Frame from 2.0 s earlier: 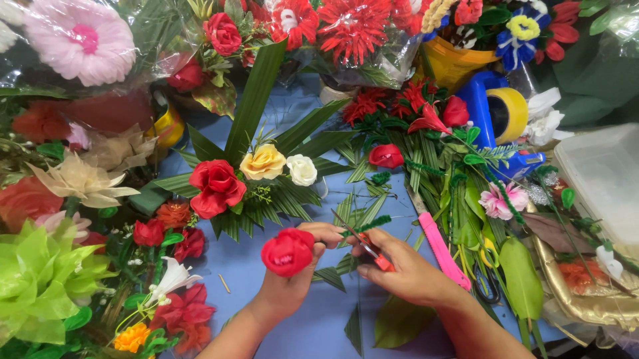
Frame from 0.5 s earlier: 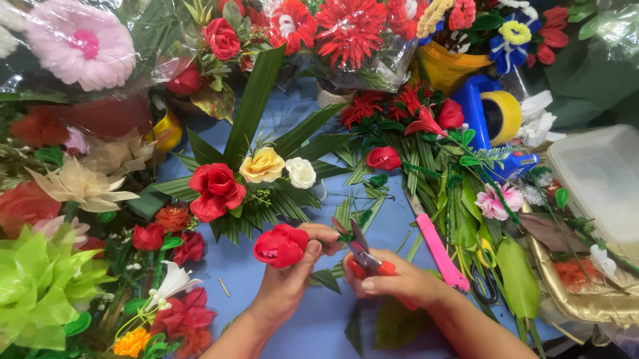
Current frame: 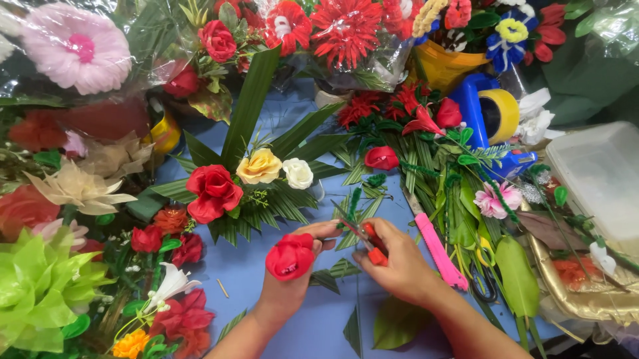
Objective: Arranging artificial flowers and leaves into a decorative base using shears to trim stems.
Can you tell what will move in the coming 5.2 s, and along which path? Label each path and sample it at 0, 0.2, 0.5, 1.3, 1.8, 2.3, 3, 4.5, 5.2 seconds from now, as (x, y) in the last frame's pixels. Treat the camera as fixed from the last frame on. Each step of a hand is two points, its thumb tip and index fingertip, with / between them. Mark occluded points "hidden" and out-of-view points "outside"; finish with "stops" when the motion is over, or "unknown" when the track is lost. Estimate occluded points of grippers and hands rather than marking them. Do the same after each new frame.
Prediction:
red rose with green fuzzy stem: (291, 257) (307, 274) (294, 256) (279, 249) (289, 253) (295, 249) (316, 263) (326, 271) (311, 235)
red-handled shears: (367, 240) (368, 236) (367, 235) (402, 203) (410, 205) stops
left hand: (320, 245)/(333, 230) (332, 255)/(339, 235) (323, 249)/(329, 235) (306, 235)/(321, 222) (315, 243)/(325, 236) (322, 242)/(330, 223) (336, 254)/(341, 226) (340, 256)/(340, 241) (336, 248)/(346, 256)
right hand: (357, 255)/(363, 239) (366, 245)/(373, 230) (359, 248)/(367, 222) (388, 220)/(419, 180) (366, 217)/(362, 193) (353, 221)/(351, 217) (361, 222)/(357, 225) (357, 230)/(352, 232) (377, 253)/(371, 263)

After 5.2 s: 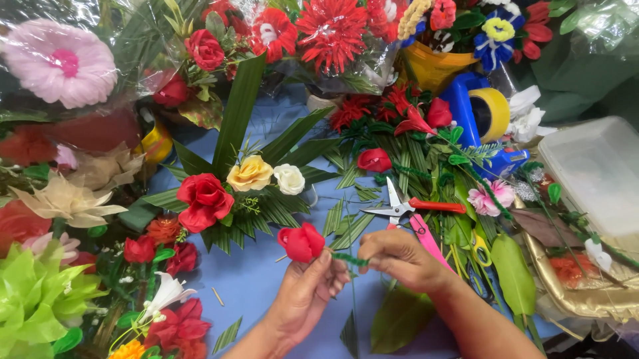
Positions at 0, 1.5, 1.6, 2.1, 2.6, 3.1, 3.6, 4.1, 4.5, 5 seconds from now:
red rose with green fuzzy stem: (303, 242) (337, 300) (336, 300) (339, 297) (331, 298) (332, 302) (341, 278) (354, 259) (359, 266) (340, 252)
left hand: (328, 254)/(339, 263) (352, 268)/(361, 285) (352, 269)/(361, 285) (349, 265)/(357, 282) (339, 258)/(344, 263) (341, 259)/(339, 272) (348, 266)/(350, 258) (349, 269)/(356, 264) (348, 273)/(356, 268) (337, 261)/(344, 264)
right hand: (368, 259)/(363, 269) (373, 277)/(352, 266) (368, 271)/(352, 266) (354, 262)/(343, 257) (353, 252)/(343, 248) (352, 256)/(345, 249) (356, 239)/(353, 237) (357, 236)/(355, 233) (354, 249)/(353, 243) (353, 246)/(342, 230)

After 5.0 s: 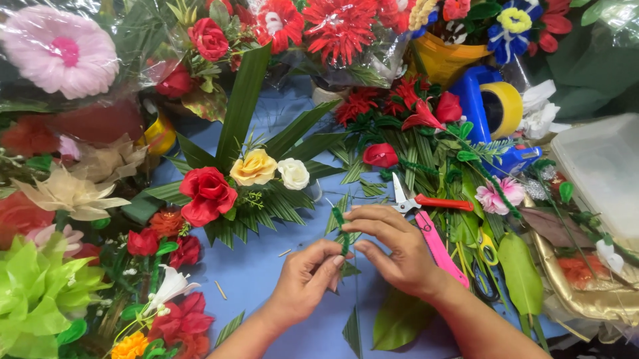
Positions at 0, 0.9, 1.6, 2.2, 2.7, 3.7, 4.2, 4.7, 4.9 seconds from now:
red rose with green fuzzy stem: (343, 249) (341, 248) (342, 251) (340, 242) (352, 236) (331, 290) (351, 248) (346, 243) (339, 242)
left hand: (340, 258)/(347, 261) (340, 258)/(337, 251) (339, 257)/(340, 256) (336, 254)/(345, 247) (342, 257)/(347, 264) (339, 256)/(344, 259) (347, 260)/(341, 267) (342, 262)/(339, 265) (336, 255)/(343, 253)
right hand: (357, 243)/(346, 227) (345, 246)/(340, 243) (354, 248)/(350, 240) (357, 235)/(357, 247) (347, 245)/(347, 234) (347, 242)/(349, 240) (350, 238)/(354, 234) (346, 241)/(346, 231) (361, 231)/(364, 197)

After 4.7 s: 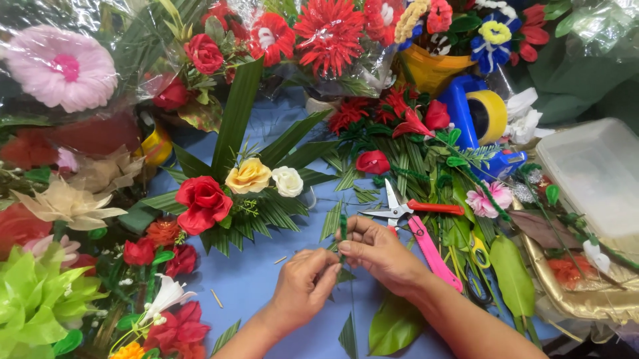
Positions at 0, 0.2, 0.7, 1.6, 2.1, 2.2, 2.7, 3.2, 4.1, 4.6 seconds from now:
red rose with green fuzzy stem: (341, 247) (334, 247) (332, 244) (325, 248) (325, 252) (327, 255) (304, 296) (305, 296) (307, 278) (305, 279)
red-handled shears: (399, 211) (399, 211) (399, 214) (409, 216) (364, 268) (357, 267) (353, 265) (355, 270) (360, 273) (346, 278)
left hand: (337, 266)/(335, 269) (331, 260)/(338, 258) (329, 258)/(338, 254) (321, 259)/(330, 257) (321, 260)/(330, 266) (323, 262)/(327, 270) (324, 260)/(333, 270) (327, 264)/(336, 274) (335, 275)/(332, 271) (329, 275)/(321, 271)
right hand: (341, 246)/(341, 236) (356, 235)/(358, 203) (385, 247)/(416, 193) (413, 234)/(406, 196) (371, 295)/(354, 265) (364, 293)/(353, 273) (353, 289)/(357, 268) (348, 289)/(366, 274) (351, 286)/(371, 276) (338, 287)/(351, 278)

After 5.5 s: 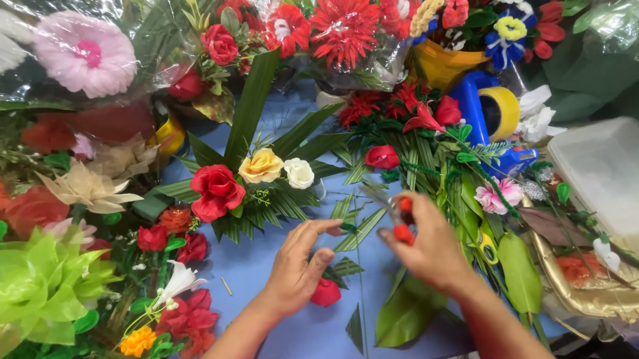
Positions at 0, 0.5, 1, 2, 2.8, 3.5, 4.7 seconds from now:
red rose with green fuzzy stem: (324, 292) (324, 292) (347, 278) (353, 241) (355, 237) (359, 229) (355, 225)
red-handled shears: (395, 211) (417, 192) stops
palm leaf and rose arrangement: (249, 188) (249, 188) (249, 188) (249, 188) (249, 188) (249, 188) (274, 192)
left hand: (330, 253)/(341, 226) (329, 253)/(337, 238) (325, 238)/(329, 235) (346, 254)/(345, 225) (345, 256)/(336, 219) (200, 232)/(191, 213) (269, 249)/(247, 221)
right hand: (381, 233)/(395, 203) (394, 209)/(431, 163) (367, 293)/(343, 255) (365, 238)/(354, 222) (356, 254)/(352, 223) (352, 246)/(356, 209) (348, 232)/(352, 205)

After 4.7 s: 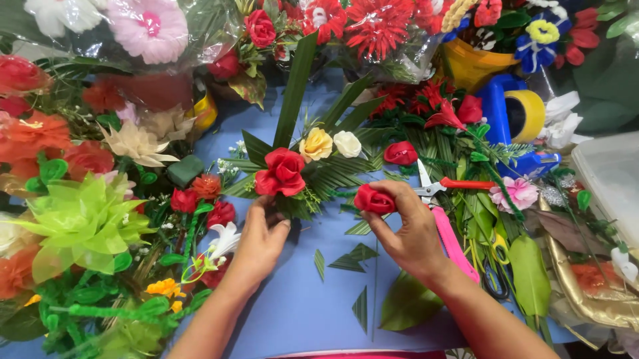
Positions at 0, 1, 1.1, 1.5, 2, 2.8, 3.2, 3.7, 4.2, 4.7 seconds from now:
red rose with green fuzzy stem: (373, 200) (328, 185) (326, 183) (324, 182) (326, 177) (319, 178) (317, 174) (319, 175) (316, 176) (313, 181)
left hand: (287, 224)/(269, 196) (274, 202)/(252, 183) (275, 198)/(261, 186) (278, 191)/(270, 187) (279, 195)/(270, 186) (281, 192)/(272, 188) (283, 192)/(274, 187) (283, 194)/(274, 185) stops
right hand: (365, 211)/(371, 185) (320, 196)/(321, 171) (319, 194)/(317, 168) (319, 190)/(316, 170) (317, 186)/(315, 166) (315, 183)/(313, 164) (311, 180)/(311, 163) (316, 185)/(310, 155) (315, 178)/(306, 162) (316, 176)/(310, 169)

